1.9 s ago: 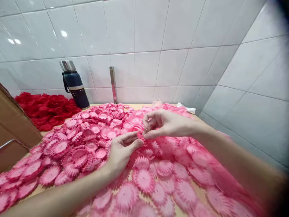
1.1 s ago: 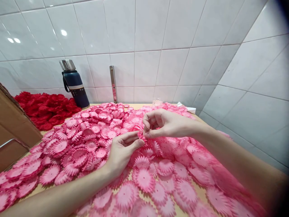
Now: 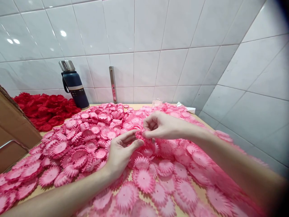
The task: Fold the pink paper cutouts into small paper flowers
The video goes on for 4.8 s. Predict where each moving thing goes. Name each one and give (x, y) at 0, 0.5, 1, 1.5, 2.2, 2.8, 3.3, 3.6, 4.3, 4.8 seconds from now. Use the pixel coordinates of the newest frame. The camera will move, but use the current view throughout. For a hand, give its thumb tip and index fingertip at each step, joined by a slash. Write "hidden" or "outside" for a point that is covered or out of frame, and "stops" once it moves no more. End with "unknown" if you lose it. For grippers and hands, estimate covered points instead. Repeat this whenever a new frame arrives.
left hand: (144, 139)/(140, 130) (142, 138)/(140, 132) (142, 138)/(139, 131) (143, 138)/(140, 133) (142, 135)/(140, 140) (141, 138)/(136, 135) (142, 139)/(136, 136) (138, 135)/(132, 135) (142, 139)/(137, 134) (143, 139)/(138, 135)
right hand: (147, 137)/(154, 137) (148, 135)/(158, 133) (150, 124)/(151, 121) (147, 140)/(150, 135) (153, 133)/(153, 129) (145, 138)/(146, 134) (146, 135)/(154, 135) (145, 128)/(152, 128) (145, 139)/(145, 132) (147, 138)/(147, 131)

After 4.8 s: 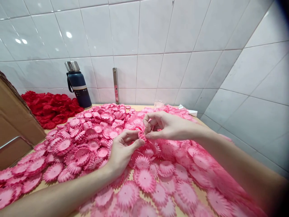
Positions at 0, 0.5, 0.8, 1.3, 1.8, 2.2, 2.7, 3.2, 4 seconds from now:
stack of pink paper flower cutouts: (142, 135) (142, 134) (142, 135) (143, 135) (142, 135) (141, 137) (137, 133) (134, 133) (139, 134)
left hand: (144, 139)/(140, 135) (143, 139)/(139, 135) (145, 140)/(141, 136) (145, 140)/(140, 135) (145, 140)/(139, 132) (145, 142)/(143, 133) (138, 135)/(137, 130) (134, 130)/(132, 129) (140, 136)/(139, 129)
right hand: (149, 138)/(148, 131) (150, 136)/(149, 140) (145, 144)/(149, 144) (154, 137)/(154, 135) (144, 138)/(150, 136) (149, 138)/(153, 139) (145, 137)/(155, 134) (146, 136)/(156, 135) (143, 138)/(144, 133)

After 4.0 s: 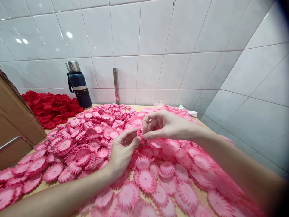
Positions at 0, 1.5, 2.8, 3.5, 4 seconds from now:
left hand: (141, 136)/(140, 130) (141, 136)/(141, 134) (145, 140)/(141, 132) (147, 142)/(144, 134) (148, 142)/(143, 133)
right hand: (144, 139)/(145, 134) (153, 134)/(151, 131) (148, 138)/(152, 131) (146, 138)/(150, 131) (149, 137)/(152, 131)

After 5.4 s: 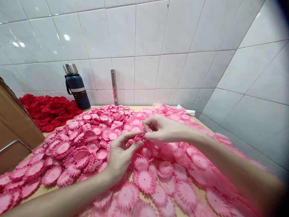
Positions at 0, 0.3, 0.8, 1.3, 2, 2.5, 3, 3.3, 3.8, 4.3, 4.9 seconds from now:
left hand: (143, 141)/(140, 133) (142, 139)/(139, 131) (140, 138)/(137, 135) (136, 135)/(136, 137) (139, 136)/(135, 135) (136, 134)/(137, 135) (146, 143)/(139, 133) (143, 140)/(138, 131) stops
right hand: (149, 137)/(155, 135) (151, 135)/(155, 130) (149, 137)/(153, 136) (151, 135)/(158, 129) (144, 139)/(148, 135) (146, 134)/(146, 131) (144, 131)/(143, 128) (148, 119)/(149, 116) (145, 143)/(146, 137) (145, 143)/(147, 137) (145, 142)/(148, 137)

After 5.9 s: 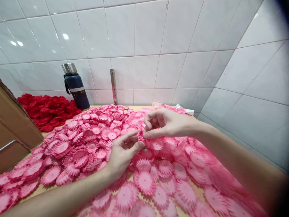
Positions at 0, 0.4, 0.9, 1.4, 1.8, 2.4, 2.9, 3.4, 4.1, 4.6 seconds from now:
left hand: (144, 141)/(141, 130) (144, 141)/(140, 132) (145, 141)/(141, 132) (144, 139)/(140, 131) (143, 138)/(141, 132) (145, 142)/(143, 134) (139, 137)/(136, 131) stops
right hand: (147, 140)/(153, 132) (146, 142)/(152, 133) (147, 141)/(154, 132) (152, 136)/(154, 133) (150, 133)/(150, 139) (148, 140)/(153, 140) (150, 130)/(157, 126) (146, 134)/(156, 127) (145, 141)/(153, 131) (145, 141)/(151, 131)

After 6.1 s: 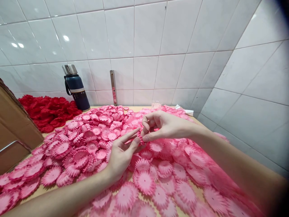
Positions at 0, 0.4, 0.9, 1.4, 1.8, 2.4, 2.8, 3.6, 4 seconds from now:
right hand: (145, 142)/(151, 132) (145, 140)/(151, 131) (151, 131)/(151, 129) (145, 135)/(146, 133) (147, 135)/(152, 135) (148, 125)/(146, 121) (145, 138)/(146, 129) (147, 136)/(147, 140) (146, 136)/(152, 137)

